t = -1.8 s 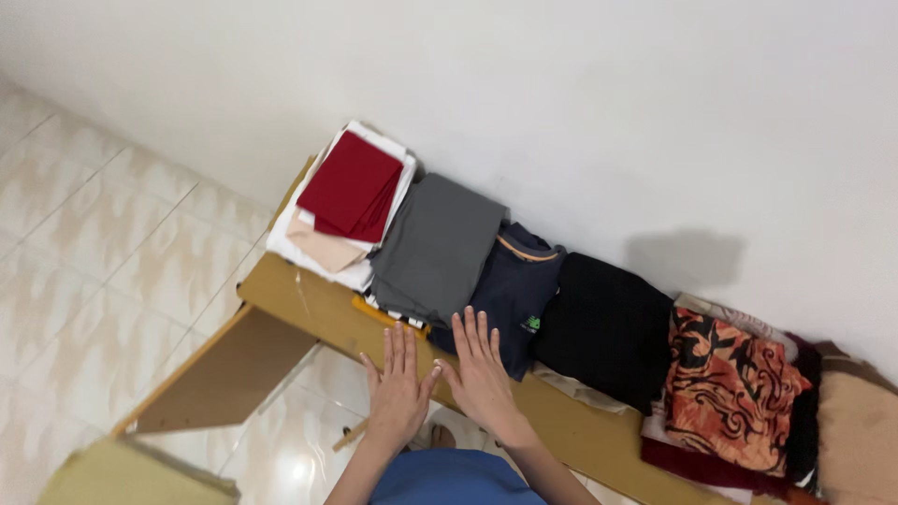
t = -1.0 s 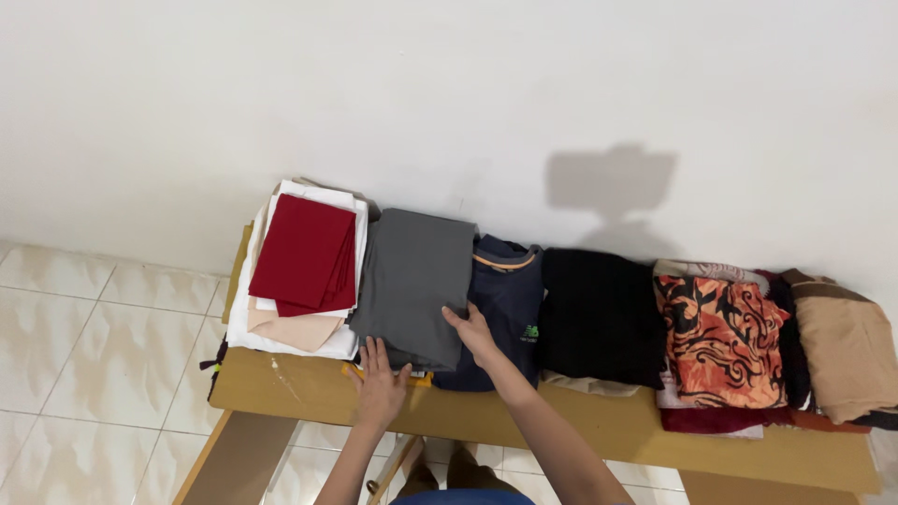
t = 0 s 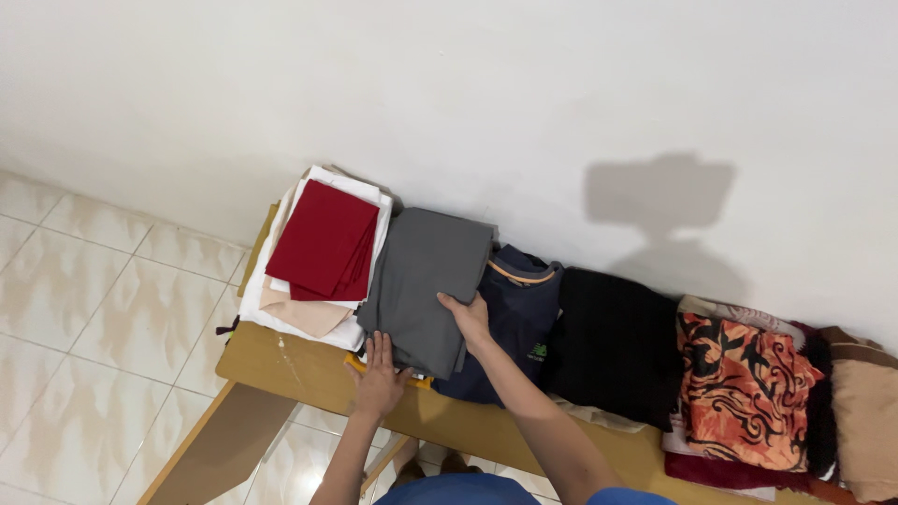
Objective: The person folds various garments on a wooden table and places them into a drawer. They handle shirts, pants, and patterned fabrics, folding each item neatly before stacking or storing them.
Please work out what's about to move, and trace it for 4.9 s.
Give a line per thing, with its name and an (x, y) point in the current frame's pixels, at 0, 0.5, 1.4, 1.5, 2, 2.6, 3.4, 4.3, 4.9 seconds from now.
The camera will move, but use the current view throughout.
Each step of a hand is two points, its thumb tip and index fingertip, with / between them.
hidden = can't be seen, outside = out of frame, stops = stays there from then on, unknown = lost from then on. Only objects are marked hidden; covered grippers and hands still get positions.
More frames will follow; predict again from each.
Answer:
folded gray garment: (428, 289) (430, 292) (430, 296) (429, 296) (428, 296) (444, 417) (536, 337) (522, 336) (522, 336)
folded brown garment: hidden hidden hidden hidden hidden (432, 276) (432, 276) (440, 275) (438, 331)
left hand: (410, 371)/(383, 336) (383, 363)/(364, 341) (378, 381)/(365, 359) (376, 384)/(365, 363) (377, 379)/(368, 362) (407, 411)/(386, 350) (490, 346)/(474, 325) (413, 369)/(408, 353) (404, 362)/(375, 278)
right hand: (440, 294)/(451, 287) (447, 288)/(455, 274) (459, 256)/(491, 248) (458, 251)/(484, 249) (457, 265)/(462, 254) (508, 398)/(492, 389) (562, 322)/(579, 316) (464, 251)/(479, 242) (474, 347)/(491, 317)

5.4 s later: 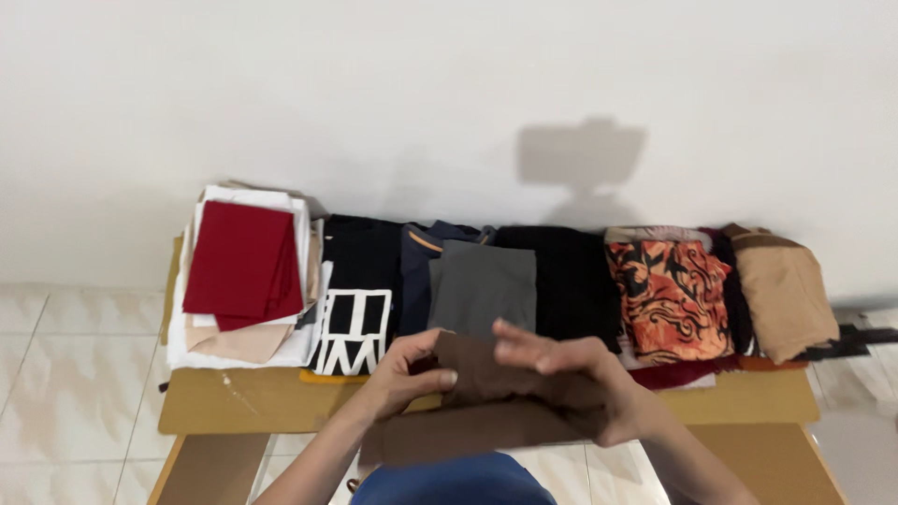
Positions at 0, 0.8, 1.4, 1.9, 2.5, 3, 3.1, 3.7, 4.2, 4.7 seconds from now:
folded gray garment: (484, 306) (484, 306) (484, 306) (484, 306) (484, 306) (498, 361) (496, 361) (495, 364) (568, 272) outside
folded brown garment: (484, 403) (514, 396) (477, 353) (482, 314) (477, 316) (475, 318) (476, 317) (478, 308) (493, 347) (562, 449)
left hand: (453, 380)/(465, 354) (472, 374)/(488, 349) (458, 341)/(456, 332) (462, 298)/(448, 289) (447, 323)/(432, 325) (453, 327)/(407, 320) (454, 324)/(413, 324) (457, 309)/(448, 305) (470, 351)/(462, 326) (529, 437)/(524, 402)
right hand: (582, 439)/(544, 360) (579, 398)/(577, 341) (513, 327)/(518, 319) (508, 283)/(519, 275) (506, 318)/(524, 319) (501, 321)/(530, 318) (497, 321)/(528, 319) (497, 309)/(509, 293) (525, 361)/(543, 331) (596, 476)/(623, 444)

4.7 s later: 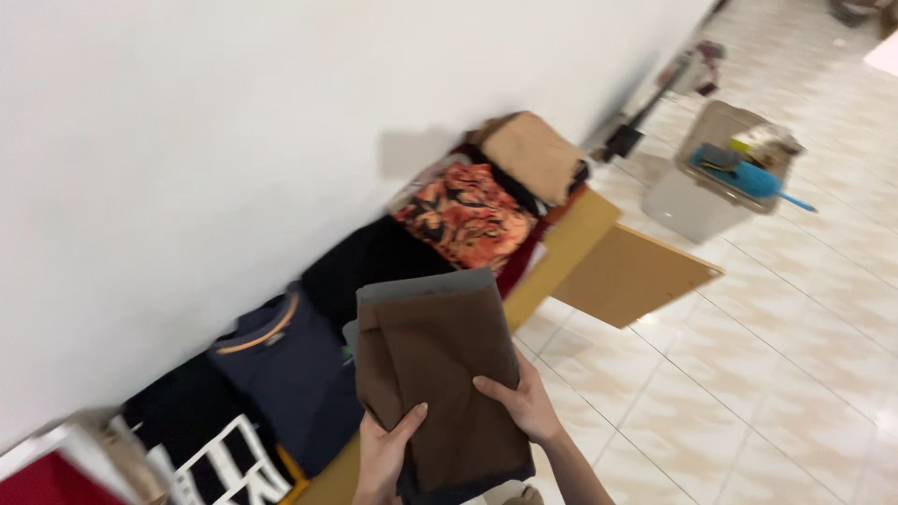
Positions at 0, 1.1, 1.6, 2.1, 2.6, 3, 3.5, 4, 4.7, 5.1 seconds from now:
folded gray garment: (427, 285) (694, 296) (674, 229) (660, 198) (609, 226) (591, 271) (536, 330) (499, 324) (547, 300) (511, 284)
folded brown garment: (442, 386) (701, 389) (691, 308) (701, 263) (677, 266) (665, 296) (588, 312) (546, 315) (521, 277) (492, 270)
left hand: (421, 403)/(404, 381) (678, 399)/(658, 380) (677, 318)/(653, 306) (696, 277)/(666, 272) (683, 283)/(655, 288) (666, 319)/(640, 330) (592, 325)/(573, 331) (547, 327)/(530, 329) (511, 274)/(490, 275) (464, 270)/(458, 272)
right hand: (476, 380)/(481, 339) (749, 394)/(744, 361) (732, 303)/(726, 277) (735, 249)/(717, 233) (697, 242)/(672, 232) (684, 268)/(658, 261) (602, 297)/(590, 290) (556, 301)/(545, 289) (522, 255)/(516, 238) (494, 236)/(491, 230)

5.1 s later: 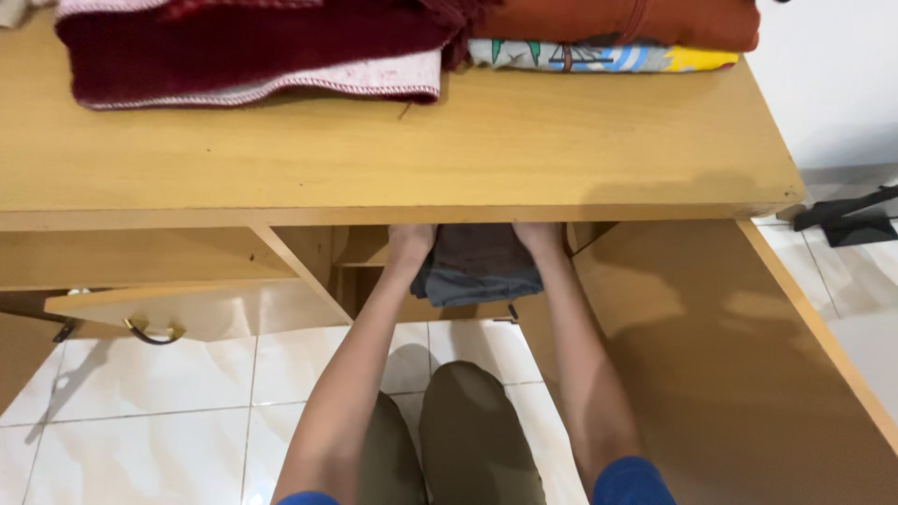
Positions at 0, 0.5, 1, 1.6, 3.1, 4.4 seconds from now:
folded gray garment: (477, 285) (458, 271) (495, 230) (503, 233) (487, 223) hidden
left hand: (434, 210)/(427, 208) (443, 205)/(437, 197) (472, 196)/(471, 181) (436, 218)/(429, 203) (437, 215)/(430, 203) outside
right hand: (516, 188)/(523, 177) (467, 227)/(477, 212) (502, 179)/(515, 168) (510, 156)/(523, 140) (496, 202)/(506, 188) outside/(438, 480)

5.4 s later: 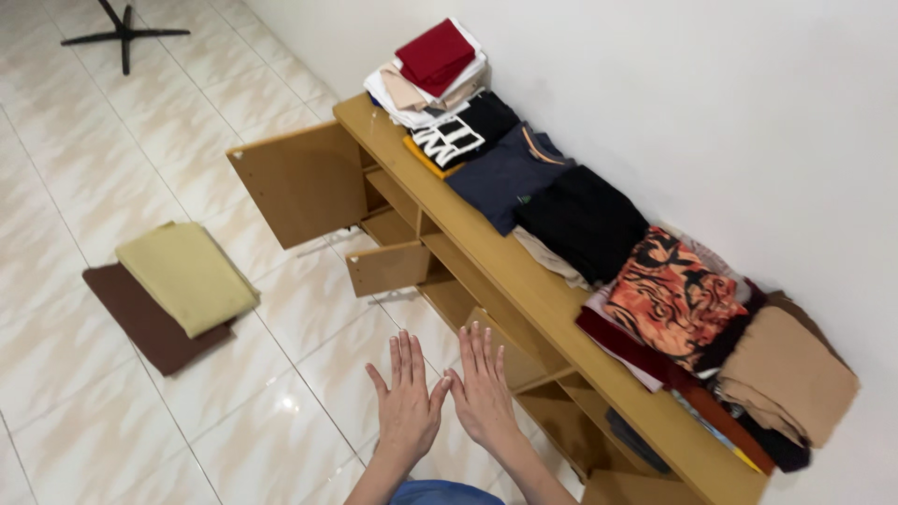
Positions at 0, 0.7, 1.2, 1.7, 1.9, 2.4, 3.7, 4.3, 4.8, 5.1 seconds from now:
folded red and white cloth stack: (436, 58) (436, 58) (436, 58) (436, 58) (436, 58) (419, 53) (430, 73) (431, 70) (433, 76) (432, 79)
left hand: (447, 378)/(409, 338) (364, 259)/(336, 225) (369, 173)/(343, 144) (364, 123)/(347, 96) (360, 100)/(349, 74) (386, 67)/(383, 57) (405, 61)/(403, 78) (415, 66)/(408, 66) (424, 69)/(412, 61) (426, 72)/(415, 60)
right hand: (450, 371)/(467, 328) (390, 245)/(411, 218) (380, 162)/(398, 135) (374, 113)/(396, 94) (373, 96)/(396, 79) (414, 82)/(427, 84) (450, 89)/(455, 90) (441, 80)/(458, 95) (441, 84)/(460, 98) (440, 89)/(459, 105)

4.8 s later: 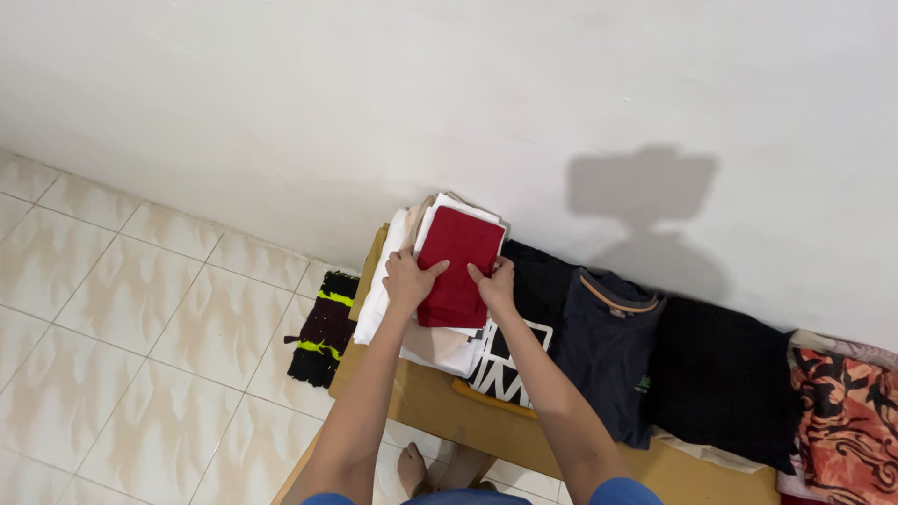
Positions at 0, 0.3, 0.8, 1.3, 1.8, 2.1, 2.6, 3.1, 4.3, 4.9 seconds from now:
folded red and white cloth stack: (459, 267) (462, 273) (465, 278) (470, 277) (469, 280) (453, 278) (479, 348) (527, 352) (538, 360) (538, 360)
folded beige garment: (415, 229) (415, 229) (415, 229) (415, 229) (415, 229) (415, 229) (415, 229) (415, 229) (443, 266) (440, 260)
left hand: (445, 266)/(411, 249) (453, 273)/(421, 253) (457, 280)/(427, 259) (466, 267)/(439, 247) (464, 270)/(451, 251) (441, 269)/(435, 245) (464, 332)/(458, 314) (507, 356)/(489, 324) (427, 276)/(414, 244) (422, 303)/(417, 278)
right hand: (470, 265)/(495, 260) (471, 271)/(495, 267) (473, 276)/(498, 272) (474, 276)/(498, 273) (474, 279)/(508, 270) (490, 273)/(504, 260) (498, 348)/(506, 320) (541, 347)/(551, 327) (472, 254)/(478, 257) (460, 242)/(472, 229)

